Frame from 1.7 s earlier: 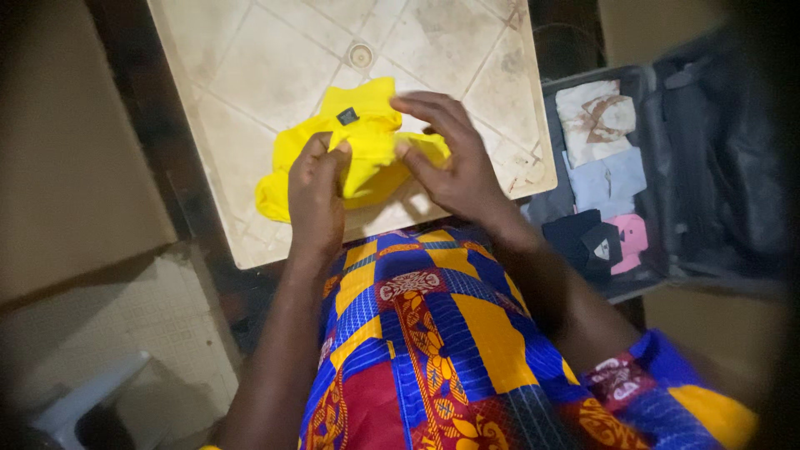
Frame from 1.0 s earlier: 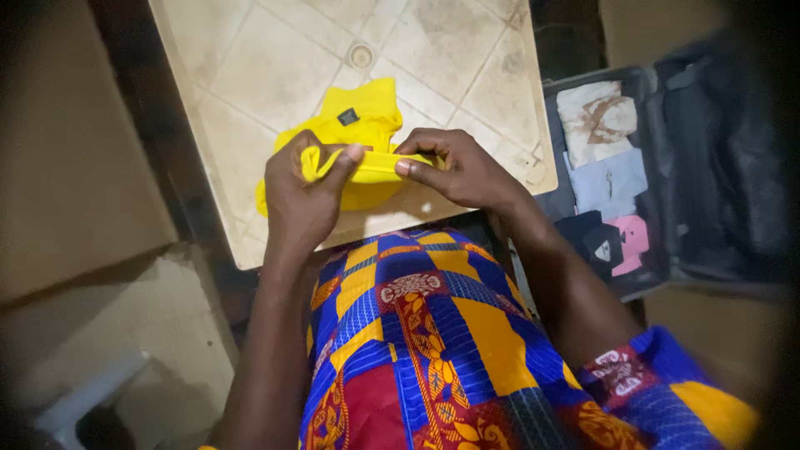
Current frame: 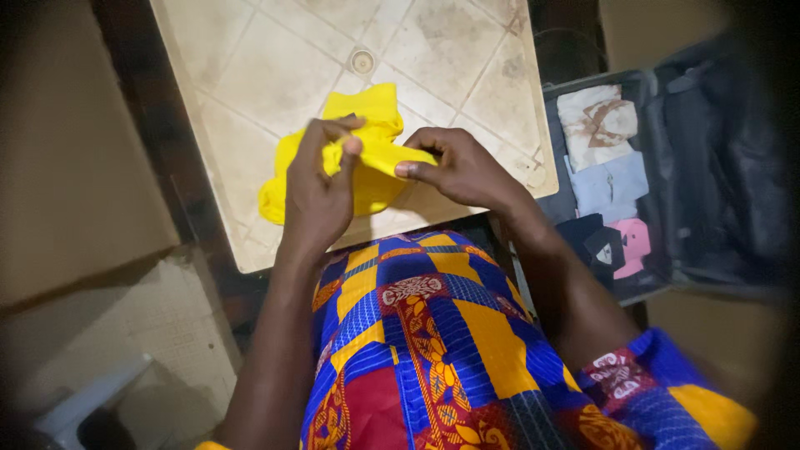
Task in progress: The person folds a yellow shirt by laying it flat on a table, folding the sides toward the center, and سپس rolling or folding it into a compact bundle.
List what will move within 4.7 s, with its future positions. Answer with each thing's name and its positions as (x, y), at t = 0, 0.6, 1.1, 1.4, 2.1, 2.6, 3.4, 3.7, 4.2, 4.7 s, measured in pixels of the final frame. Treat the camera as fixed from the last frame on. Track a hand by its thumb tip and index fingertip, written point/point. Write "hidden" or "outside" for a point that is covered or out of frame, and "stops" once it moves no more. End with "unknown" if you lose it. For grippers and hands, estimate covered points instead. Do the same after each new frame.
left hand: (358, 139)/(349, 140) (353, 160)/(323, 140) (314, 138)/(309, 140) (308, 130)/(303, 128) (305, 131)/(302, 131) (309, 131)/(303, 130) (321, 154)/(312, 138) (339, 170)/(328, 158) (296, 144)/(284, 142) (271, 127)/(260, 131)
right hand: (398, 170)/(401, 163) (434, 158)/(435, 148) (420, 177)/(423, 163) (426, 175)/(413, 154) (445, 161)/(443, 148) (438, 174)/(433, 161) (458, 157)/(456, 146) (466, 143)/(462, 130) (447, 164)/(446, 153) (451, 171)/(448, 155)

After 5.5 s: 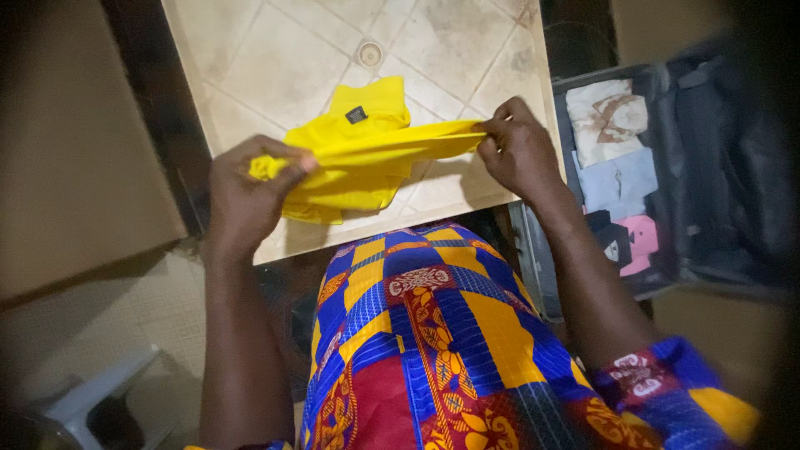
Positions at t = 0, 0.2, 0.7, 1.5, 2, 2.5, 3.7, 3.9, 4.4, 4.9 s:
yellow polo shirt: (356, 153) (362, 153) (358, 151) (362, 150) (367, 145) (373, 151) (375, 159) (377, 158) (351, 154) (380, 156)
left hand: (312, 165)/(304, 159) (330, 195)/(322, 181) (274, 173)/(271, 142) (288, 156)/(293, 165) (289, 163)/(295, 170) (306, 172)/(310, 174) (280, 150)/(292, 151) (295, 151)/(307, 157) (385, 170)/(379, 171) (357, 195)/(345, 191)
right hand: (485, 143)/(477, 128) (504, 123)/(497, 108) (508, 119)/(499, 109) (497, 119)/(497, 118) (491, 135)/(496, 102) (505, 131)/(497, 92) (500, 134)/(491, 103) (488, 140)/(494, 126) (399, 167)/(405, 162) (520, 84)/(527, 82)

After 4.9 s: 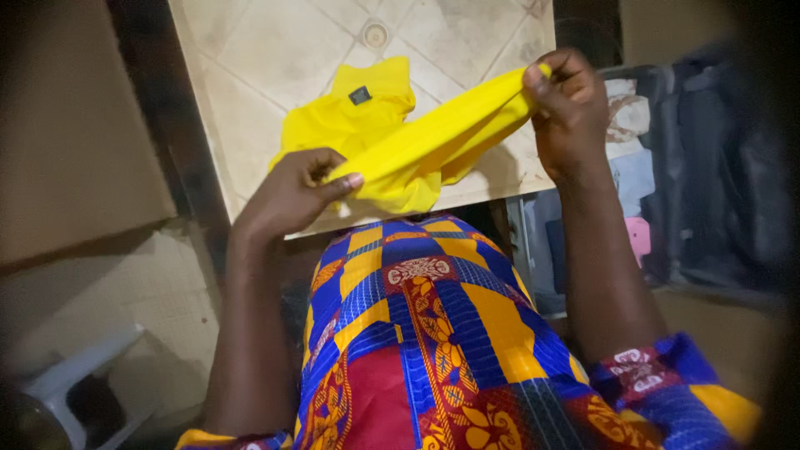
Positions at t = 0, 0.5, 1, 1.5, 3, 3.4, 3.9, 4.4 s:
yellow polo shirt: (385, 143) (378, 134) (374, 132) (424, 126) (384, 141) (410, 143) (420, 134) (378, 134)
left hand: (360, 182)/(347, 178) (393, 154)/(393, 140) (412, 167)/(407, 158) (315, 165)/(303, 157) (390, 180)/(374, 164) (361, 189)/(349, 186) (316, 146)/(314, 134) (242, 87)/(236, 78)
right hand: (532, 75)/(539, 75) (445, 135)/(448, 94) (439, 120)/(445, 116) (655, 28)/(661, 21) (454, 113)/(451, 117) (573, 63)/(570, 68) (597, 57)/(597, 65) (500, 149)/(509, 110)

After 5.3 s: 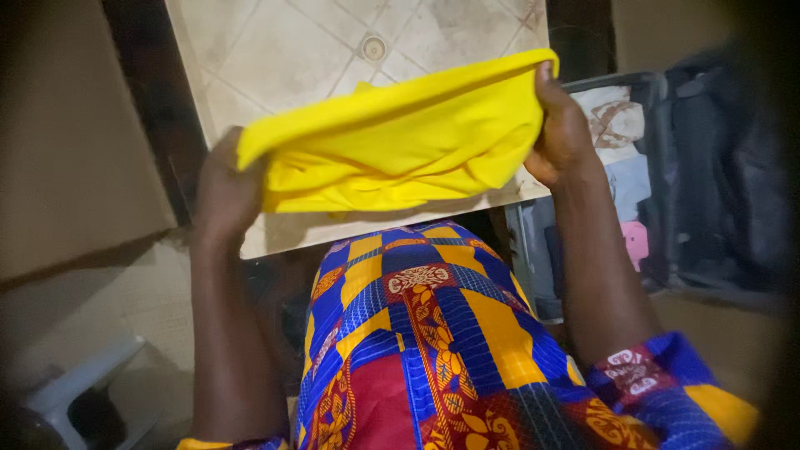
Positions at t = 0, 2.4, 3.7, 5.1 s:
yellow polo shirt: (398, 140) outside (394, 99) (393, 107)
left hand: (270, 152)/(268, 138) (2, 2)/outside (306, 220)/(297, 230) (302, 193)/(304, 199)
right hand: (548, 65)/(506, 66) outside (503, 182)/(500, 193) (507, 172)/(500, 176)

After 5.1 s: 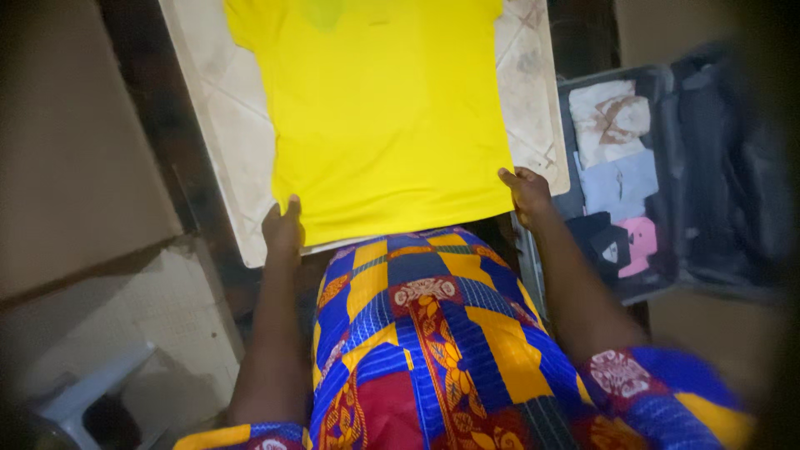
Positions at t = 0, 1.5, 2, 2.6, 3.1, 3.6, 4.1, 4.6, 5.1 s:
yellow polo shirt: (385, 106) (379, 101) (375, 93) (369, 111) (371, 115) (361, 121) (343, 131) (370, 154) (372, 145)
left hand: (295, 197)/(298, 202) (287, 198)/(291, 194) (277, 200)/(290, 186) (268, 178)/(289, 166) (279, 162)/(294, 155) (280, 153)/(293, 140) (251, 162)/(253, 121) (296, 166)/(306, 156) (285, 145)/(299, 116)
right hand: (503, 169)/(496, 173) (500, 156)/(492, 153) (502, 143)/(493, 140) (489, 138)/(468, 124) (471, 154)/(456, 136) (467, 137)/(443, 122) (451, 115)/(422, 94) (445, 123)/(415, 113) (483, 122)/(425, 91)

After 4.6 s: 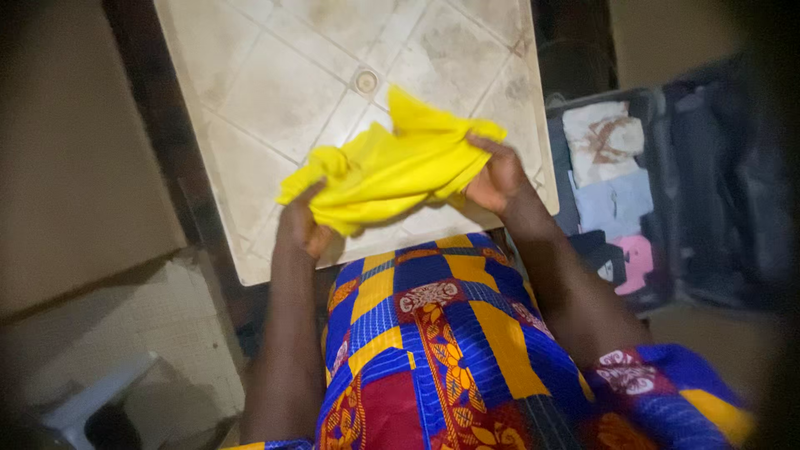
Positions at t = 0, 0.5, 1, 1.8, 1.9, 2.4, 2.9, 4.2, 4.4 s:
yellow polo shirt: (394, 169) (401, 159) (408, 154) (423, 160) (426, 162) (414, 155) (386, 143) (397, 157) (397, 160)
left hand: (321, 181)/(329, 171) (316, 160)/(328, 132) (358, 181)/(353, 147) (409, 152)/(381, 91) (413, 153)/(400, 131) (354, 121)/(378, 107) (301, 91)/(290, 77) (355, 131)/(357, 120) (363, 136)/(364, 127)
right hand: (469, 137)/(438, 129) (511, 135)/(452, 107) (452, 146)/(424, 117) (466, 124)/(419, 105) (466, 109)/(429, 88) (449, 93)/(443, 80) (471, 95)/(472, 98) (404, 160)/(409, 140) (402, 153)/(411, 150)

